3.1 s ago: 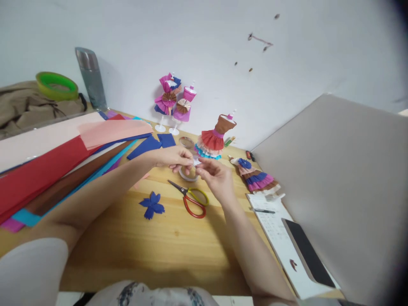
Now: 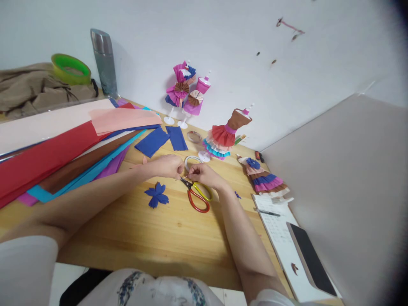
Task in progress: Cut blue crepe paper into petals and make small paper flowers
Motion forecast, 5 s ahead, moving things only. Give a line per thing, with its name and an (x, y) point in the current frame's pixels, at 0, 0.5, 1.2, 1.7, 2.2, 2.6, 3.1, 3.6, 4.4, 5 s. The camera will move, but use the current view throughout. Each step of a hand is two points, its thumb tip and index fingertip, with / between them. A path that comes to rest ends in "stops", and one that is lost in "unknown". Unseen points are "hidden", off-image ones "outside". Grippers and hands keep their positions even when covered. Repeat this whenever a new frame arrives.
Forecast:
blue four-petal paper flower: (157, 194) (157, 194) (157, 194) (157, 194) (157, 194) (157, 194) (166, 187) (181, 173) (183, 178) (193, 164)
left hand: (177, 178)/(178, 176) (177, 178)/(180, 180) (179, 178)/(180, 178) (178, 179)/(179, 179) (182, 163)/(179, 167) (170, 165)/(166, 172) (167, 158)/(165, 164) (183, 171)/(180, 174) (190, 176)/(181, 167) (180, 160)/(182, 171)
right hand: (189, 178)/(191, 178) (194, 176)/(198, 180) (190, 179)/(189, 181) (192, 179)/(191, 183) (181, 183)/(178, 187) (157, 192)/(154, 186) (168, 183)/(170, 185) (180, 170)/(185, 169) (182, 177)/(187, 177) (195, 162)/(197, 165)

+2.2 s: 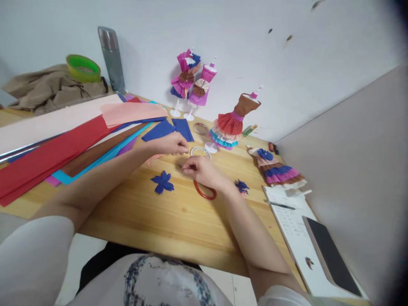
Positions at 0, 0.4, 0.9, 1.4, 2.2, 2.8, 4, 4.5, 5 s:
blue four-petal paper flower: (163, 181) (163, 181) (171, 174) (184, 159) (185, 162) (195, 148) (182, 156) stops
left hand: (187, 152)/(184, 156) (174, 154)/(171, 160) (172, 147)/(170, 153) (186, 156)/(184, 161) (191, 160)/(184, 153) (183, 146)/(185, 157) (182, 156)/(182, 142) (177, 140)/(181, 145) (184, 157)/(183, 146)
right hand: (186, 171)/(183, 175) (164, 180)/(160, 174) (173, 171)/(175, 172) (184, 157)/(189, 156) (184, 161)/(190, 162) (197, 147)/(199, 150) (184, 155)/(189, 158) (183, 156)/(189, 159) (185, 155)/(185, 158)

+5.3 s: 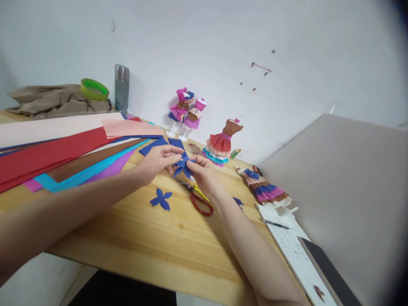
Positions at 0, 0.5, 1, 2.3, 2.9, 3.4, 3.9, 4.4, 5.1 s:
left hand: (187, 158)/(185, 154) (178, 150)/(176, 165) (184, 166)/(183, 166) (183, 162)/(178, 163) (186, 161)/(182, 165) (184, 157)/(179, 165) (182, 157)/(176, 160) (184, 161)/(176, 164) (182, 157)/(174, 160)
right hand: (184, 162)/(187, 165) (189, 159)/(191, 163) (187, 160)/(189, 164) (184, 164)/(186, 158) (186, 160)/(190, 165) (184, 160)/(188, 164) (184, 172)/(178, 173) (187, 170)/(182, 169) (181, 166)/(184, 168)

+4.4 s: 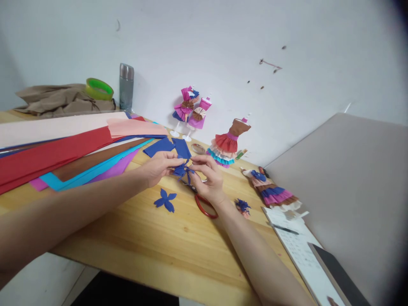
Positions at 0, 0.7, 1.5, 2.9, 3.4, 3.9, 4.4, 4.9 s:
blue four-petal paper flower: (183, 170) (182, 170) (181, 175) (191, 167) (188, 169) (186, 172) (186, 173) (185, 175)
left hand: (190, 162)/(181, 164) (187, 158)/(179, 161) (185, 161)/(182, 161) (188, 159)/(181, 164) (186, 166)/(186, 162) (190, 172)/(193, 163) (187, 166)/(193, 160) (187, 172)/(192, 161)
right hand: (192, 171)/(187, 170) (186, 167)/(189, 169) (184, 172)/(186, 174) (199, 161)/(201, 165) (193, 164)/(195, 167) (189, 164)/(195, 170) (186, 167)/(192, 172) (184, 167)/(191, 173)

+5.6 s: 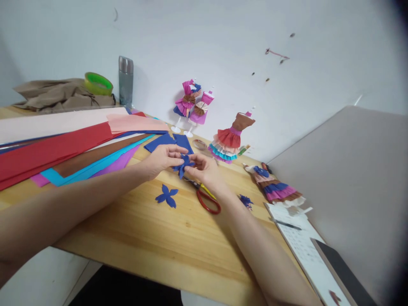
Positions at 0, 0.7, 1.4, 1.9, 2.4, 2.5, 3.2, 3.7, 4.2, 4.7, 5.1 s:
blue four-petal paper flower: (184, 166) (185, 166) (185, 167) (184, 167) (184, 168) (184, 168) (190, 164) (190, 163) (191, 161) (185, 165) (184, 166)
left hand: (185, 163)/(187, 153) (186, 165)/(189, 155) (185, 164)/(189, 153) (181, 165)/(191, 156) (186, 165)/(191, 156) (186, 160)/(189, 154) (182, 146)/(179, 160) (182, 148)/(180, 165) (190, 160)/(186, 165) (190, 166)/(186, 171) (188, 168)/(184, 171)
right hand: (183, 168)/(183, 160) (186, 168)/(189, 170) (185, 169)/(190, 171) (181, 173)/(183, 169) (183, 169)/(190, 171) (184, 168)/(190, 169) (190, 162)/(193, 164) (192, 162)/(196, 163) (191, 159)/(195, 162) (185, 164)/(185, 162) (183, 166)/(186, 165)

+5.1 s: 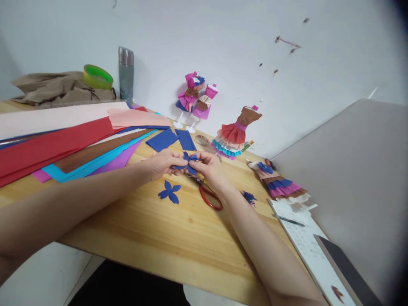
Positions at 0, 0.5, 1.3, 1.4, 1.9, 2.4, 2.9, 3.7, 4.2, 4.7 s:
blue four-petal paper flower: (187, 162) (183, 161) (182, 160) (182, 160) (183, 161) (184, 157) (185, 155) (189, 156) stops
left hand: (191, 164)/(187, 168) (187, 161)/(181, 163) (185, 160)/(179, 161) (185, 160)/(179, 161) (185, 161)/(180, 164) (189, 159)/(181, 161) stops
right hand: (186, 162)/(189, 161) (194, 176)/(195, 178) (193, 175)/(194, 177) (194, 174)/(193, 179) (195, 167)/(197, 169) (185, 164)/(194, 171) (185, 161)/(193, 170) (185, 161)/(194, 168) (185, 158)/(191, 168) (186, 157)/(193, 166)

